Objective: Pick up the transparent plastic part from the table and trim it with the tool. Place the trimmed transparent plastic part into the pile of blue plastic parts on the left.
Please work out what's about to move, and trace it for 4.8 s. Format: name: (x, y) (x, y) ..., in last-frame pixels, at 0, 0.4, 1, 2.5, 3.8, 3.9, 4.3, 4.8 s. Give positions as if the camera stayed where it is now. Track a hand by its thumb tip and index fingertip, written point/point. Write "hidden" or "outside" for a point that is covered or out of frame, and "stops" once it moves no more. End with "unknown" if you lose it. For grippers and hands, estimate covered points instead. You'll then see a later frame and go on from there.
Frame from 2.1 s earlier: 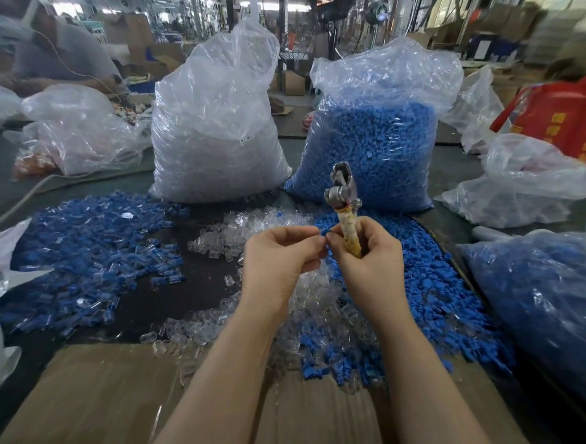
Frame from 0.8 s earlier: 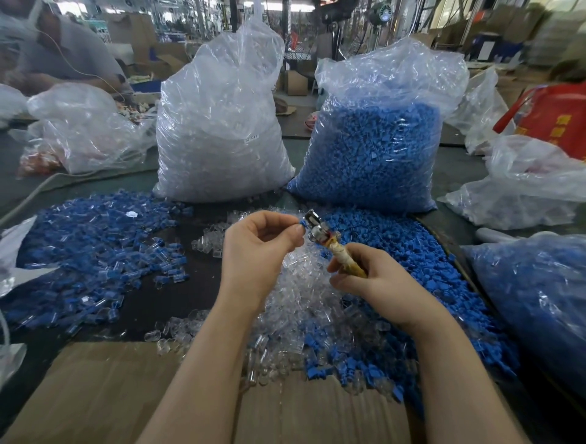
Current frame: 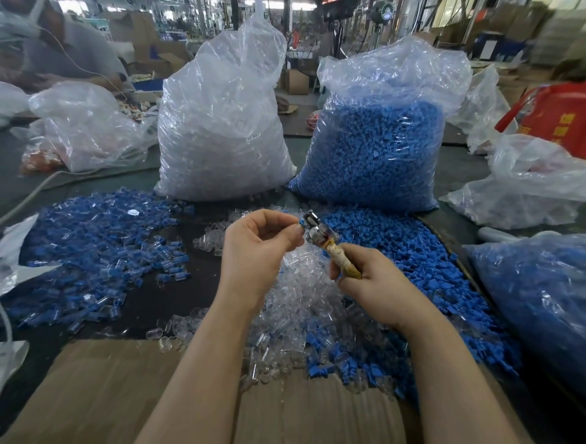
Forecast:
pliers with taped handle: (332, 247) (344, 240) (377, 249) (364, 216) (360, 206) (357, 208) (349, 206) (348, 213)
small clear and blue plastic part: (302, 222) (233, 224) hidden hidden hidden hidden hidden hidden
small clear and blue plastic part: hidden hidden hidden (324, 239) (332, 223) (331, 224) (328, 226) (312, 222)
left hand: (300, 230)/(299, 223) (228, 228)/(221, 224) (128, 258)/(129, 253) (324, 246)/(325, 240) (332, 231)/(329, 228) (330, 232)/(328, 228) (327, 235)/(327, 228) (310, 226)/(307, 225)
right hand: (338, 281)/(334, 278) (342, 266)/(353, 265) (383, 269)/(392, 279) (341, 248)/(347, 239) (337, 225)/(341, 230) (335, 226)/(339, 233) (331, 230)/(335, 236) (329, 243)/(326, 238)

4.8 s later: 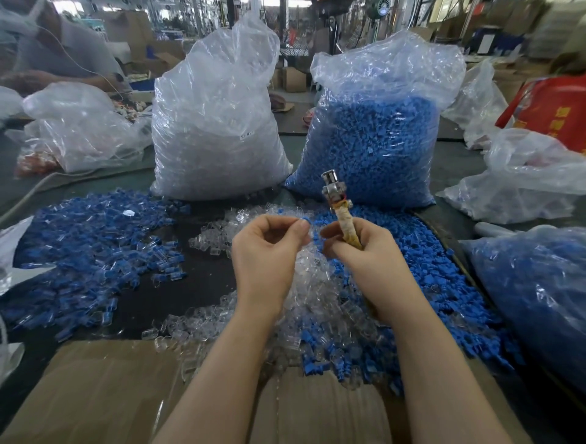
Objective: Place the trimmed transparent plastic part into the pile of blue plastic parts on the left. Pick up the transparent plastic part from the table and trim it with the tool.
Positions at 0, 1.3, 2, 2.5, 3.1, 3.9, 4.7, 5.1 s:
pliers with taped handle: (342, 211) (332, 234) (371, 258) (358, 263) (361, 250) (367, 224) (356, 260) (338, 224)
small clear and blue plastic part: (306, 221) (284, 213) hidden hidden hidden hidden hidden hidden
small clear and blue plastic part: hidden hidden hidden hidden (251, 264) (309, 232) (307, 235) (330, 244)
left hand: (304, 224)/(301, 224) (280, 220)/(281, 217) (127, 249)/(129, 241) (225, 277)/(255, 258) (253, 261)/(250, 265) (306, 234)/(301, 233) (306, 238)/(300, 236) (327, 244)/(320, 244)
right hand: (324, 241)/(320, 236) (327, 262)/(333, 262) (381, 280)/(388, 284) (375, 283)/(382, 285) (369, 268)/(381, 270) (359, 244)/(365, 254) (359, 279)/(371, 279) (327, 249)/(338, 254)

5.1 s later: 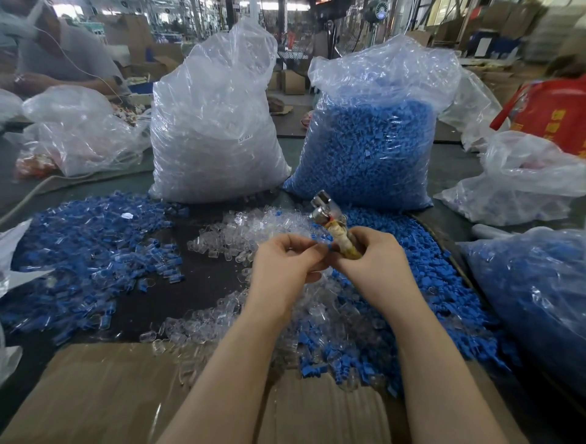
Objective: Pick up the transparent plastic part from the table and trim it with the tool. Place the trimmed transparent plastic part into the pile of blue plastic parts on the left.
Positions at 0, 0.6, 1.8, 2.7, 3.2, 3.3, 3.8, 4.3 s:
pliers with taped handle: (335, 227) (341, 218) (345, 211) (325, 241) (325, 242) (325, 243) (335, 230) (367, 241)
small clear and blue plastic part: (328, 246) (319, 237) (320, 222) (294, 213) (297, 217) (297, 217) (292, 214) hidden
left hand: (324, 246)/(317, 247) (322, 242)/(314, 242) (321, 232)/(319, 225) (291, 220)/(291, 217) (294, 222)/(294, 218) (293, 223)/(293, 220) (287, 221)/(287, 217) (170, 244)/(171, 243)
right hand: (325, 251)/(336, 256) (321, 236)/(326, 248) (327, 226)/(328, 234) (313, 265)/(316, 262) (325, 271)/(319, 270) (326, 271)/(320, 270) (324, 263)/(325, 261) (365, 250)/(365, 249)

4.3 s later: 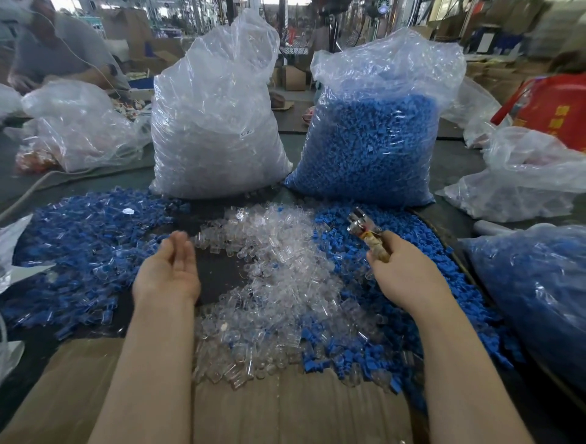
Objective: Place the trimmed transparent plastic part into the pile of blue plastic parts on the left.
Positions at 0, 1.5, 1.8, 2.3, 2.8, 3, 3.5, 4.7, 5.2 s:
pliers with taped handle: (369, 236) (361, 248) (365, 211) (342, 211) (342, 208) (343, 208) (343, 207) (326, 236) (323, 235)
small clear and blue plastic part: hidden (248, 246) (277, 214) (303, 218) (313, 219) (315, 220) (321, 222) (299, 210) (295, 208)
left hand: (171, 238)/(172, 237) (250, 246)/(244, 238) (278, 222)/(275, 209) (303, 224)/(305, 215) (311, 223)/(314, 217) (313, 225)/(316, 218) (316, 227)/(318, 221) (295, 214)/(294, 212) (290, 213)/(290, 210)
right hand: (368, 245)/(367, 244) (368, 267)/(376, 270) (343, 233)/(351, 237) (323, 226)/(331, 235) (322, 223)/(331, 235) (323, 224)/(333, 235) (322, 226)/(323, 229) (321, 262)/(319, 262) (312, 265)/(316, 261)

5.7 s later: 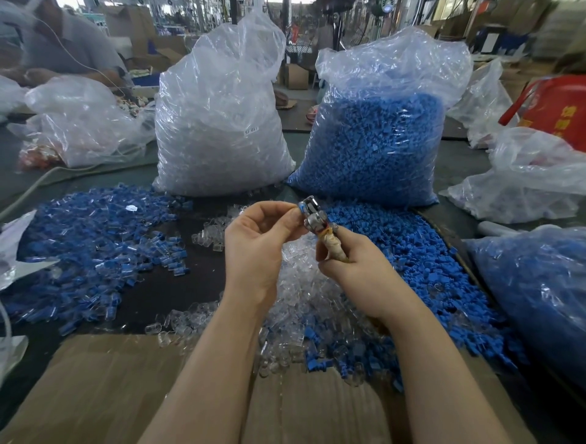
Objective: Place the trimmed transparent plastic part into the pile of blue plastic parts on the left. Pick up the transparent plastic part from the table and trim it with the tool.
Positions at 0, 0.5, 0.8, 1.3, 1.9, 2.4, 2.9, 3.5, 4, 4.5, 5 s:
pliers with taped handle: (327, 233) (325, 235) (360, 237) (368, 258) (363, 265) (365, 240) (362, 211) (356, 212) (351, 208) (345, 210) (339, 234)
small clear and blue plastic part: (302, 207) (295, 207) (180, 224) hidden hidden hidden hidden hidden hidden hidden hidden
small clear and blue plastic part: hidden hidden hidden hidden hidden (267, 240) (311, 227) (327, 227) (326, 219) (322, 221) (310, 216)
left hand: (298, 213)/(298, 211) (291, 214)/(291, 210) (184, 231)/(186, 229) (152, 231)/(153, 227) (244, 270)/(258, 267) (267, 239)/(265, 239) (312, 235)/(309, 226) (323, 231)/(323, 226) (325, 225)/(324, 220) (317, 225)/(321, 224) (306, 221)/(309, 219)
right hand: (322, 263)/(321, 260) (320, 260)/(322, 261) (356, 246)/(354, 240) (370, 275)/(380, 282) (383, 285)/(387, 285) (356, 255)/(366, 256) (338, 224)/(342, 229) (332, 219)/(339, 224) (330, 224)/(330, 229) (327, 222)/(326, 231) (326, 255)/(330, 257)

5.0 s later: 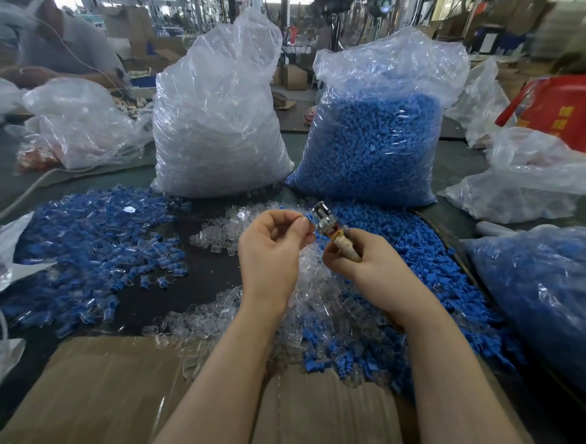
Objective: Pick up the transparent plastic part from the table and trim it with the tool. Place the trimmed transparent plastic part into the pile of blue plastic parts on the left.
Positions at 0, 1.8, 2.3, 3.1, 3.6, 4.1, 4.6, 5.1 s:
pliers with taped handle: (337, 235) (367, 263) (359, 265) (361, 263) (348, 267) (366, 260) (353, 274) (353, 273)
small clear plastic part: hidden hidden hidden (254, 243) (265, 247) (283, 238) (282, 238) (290, 238)
left hand: (304, 223)/(307, 221) (157, 228)/(155, 223) (249, 266)/(255, 252) (252, 241)/(254, 251) (264, 250)/(263, 245) (281, 241)/(278, 239) (280, 242)/(277, 239) (288, 241)/(284, 239)
right hand: (324, 257)/(329, 258) (373, 281)/(380, 284) (367, 282)/(374, 278) (359, 287)/(375, 289) (347, 288)/(360, 290) (367, 277)/(376, 281) (360, 292)/(366, 291) (364, 290)/(369, 291)

